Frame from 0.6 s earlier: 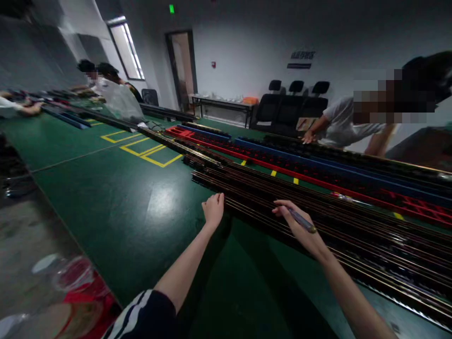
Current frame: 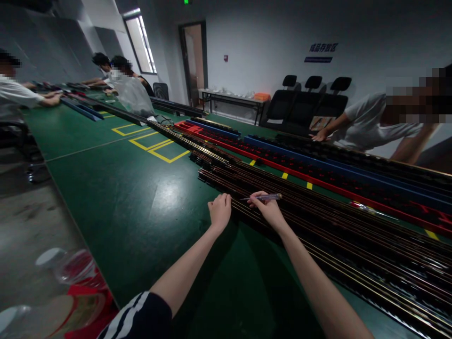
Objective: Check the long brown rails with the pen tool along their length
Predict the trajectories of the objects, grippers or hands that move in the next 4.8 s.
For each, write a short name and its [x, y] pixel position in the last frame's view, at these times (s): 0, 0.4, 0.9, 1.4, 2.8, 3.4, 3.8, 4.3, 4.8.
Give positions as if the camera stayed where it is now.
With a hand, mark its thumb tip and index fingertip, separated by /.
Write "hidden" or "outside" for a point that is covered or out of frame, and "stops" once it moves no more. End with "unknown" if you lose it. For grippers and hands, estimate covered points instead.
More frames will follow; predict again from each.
purple-grey pen tool: [263, 198] [258, 197] [259, 198] [263, 199] [265, 200] [273, 204] stops
right hand: [249, 196]/[251, 198] [246, 195]/[245, 197] [249, 194]/[246, 198] [253, 196]/[250, 200] [254, 197]/[251, 201] [263, 201]/[259, 205] stops

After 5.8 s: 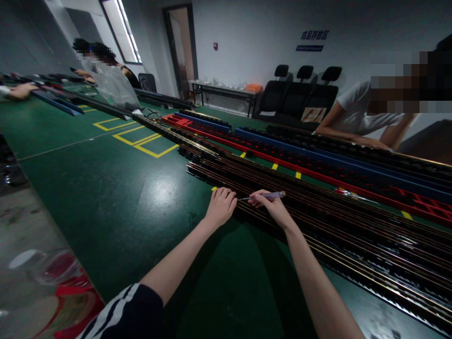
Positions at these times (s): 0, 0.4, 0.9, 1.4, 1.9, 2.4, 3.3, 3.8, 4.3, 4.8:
purple-grey pen tool: [264, 197] [273, 201] [277, 203] [278, 203] [278, 203] [278, 203] [286, 209] [293, 211] stops
long brown rails with gold edges: [298, 233] [306, 235] [306, 235] [306, 235] [306, 235] [306, 235] [306, 235] [306, 235] [306, 235] [319, 245]
right hand: [253, 194]/[251, 198] [262, 198]/[258, 201] [266, 199]/[262, 203] [267, 199]/[262, 203] [267, 200]/[263, 204] [267, 199]/[262, 203] [275, 204]/[270, 208] [281, 206]/[277, 210] stops

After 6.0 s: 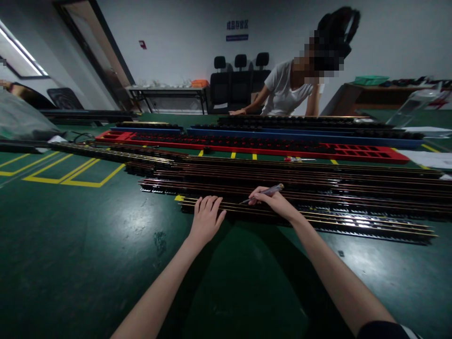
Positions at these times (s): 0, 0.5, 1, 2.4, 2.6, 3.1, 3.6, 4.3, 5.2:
purple-grey pen tool: [263, 194] [266, 194] [265, 194] [276, 196] [279, 196] [280, 198] [281, 197] [285, 197] [290, 198]
right hand: [253, 195]/[251, 199] [254, 194]/[252, 198] [255, 194]/[253, 198] [266, 196]/[263, 200] [270, 196]/[266, 200] [270, 196]/[267, 200] [271, 196]/[268, 200] [274, 197]/[271, 200] [281, 197]/[277, 201]

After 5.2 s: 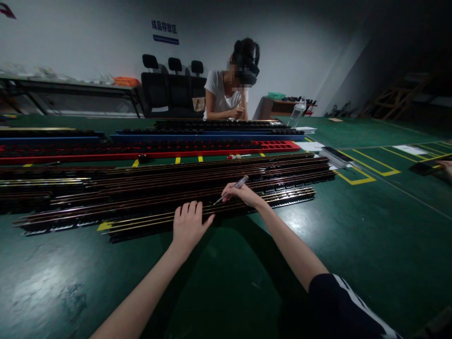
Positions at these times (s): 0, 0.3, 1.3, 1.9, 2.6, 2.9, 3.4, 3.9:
purple-grey pen tool: [232, 190] [235, 188] [235, 188] [238, 190] [248, 187] stops
left hand: [212, 213]/[202, 204] [213, 213]/[202, 204] [211, 214]/[204, 201] [222, 211]/[212, 203] stops
right hand: [225, 191]/[223, 195] [229, 189]/[228, 193] [228, 188]/[227, 193] [230, 190]/[228, 195] [241, 188]/[239, 193] stops

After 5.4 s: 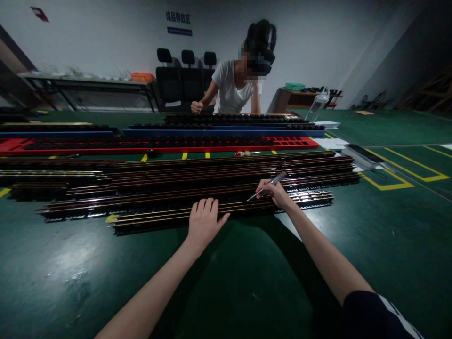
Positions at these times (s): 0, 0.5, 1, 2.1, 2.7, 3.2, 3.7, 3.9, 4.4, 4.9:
purple-grey pen tool: [266, 187] [268, 187] [268, 187] [253, 186] [261, 187] [266, 185] stops
long brown rails with gold edges: [238, 210] [238, 210] [238, 210] [225, 209] stops
right hand: [260, 187]/[258, 192] [260, 186]/[259, 191] [258, 186]/[258, 192] [244, 185]/[244, 193] [254, 187]/[252, 192] [259, 184]/[259, 190] stops

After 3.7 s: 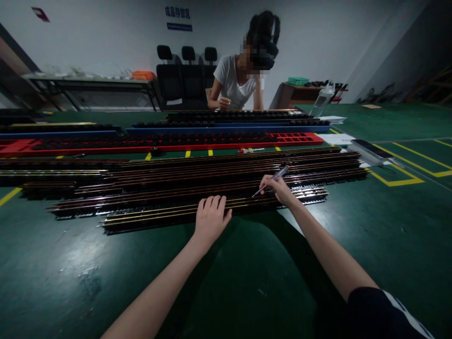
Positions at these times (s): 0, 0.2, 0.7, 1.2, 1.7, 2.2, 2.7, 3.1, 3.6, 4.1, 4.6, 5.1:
purple-grey pen tool: [271, 182] [271, 182] [272, 183] [271, 183] [272, 182] [285, 183] [284, 182] [274, 184] [273, 184] [266, 185] [273, 183] [278, 182]
long brown rails with gold edges: [229, 206] [229, 206] [229, 206] [229, 206] [229, 206] [229, 206] [229, 206] [217, 207] [215, 208] [209, 209] stops
right hand: [261, 180]/[262, 187] [261, 181]/[262, 187] [262, 182]/[262, 187] [262, 182]/[262, 187] [264, 183]/[262, 187] [276, 181]/[276, 187] [275, 180]/[275, 187] [266, 182]/[265, 189] [264, 181]/[262, 189] [257, 183]/[255, 191] [265, 182]/[264, 188] [270, 180]/[269, 187]

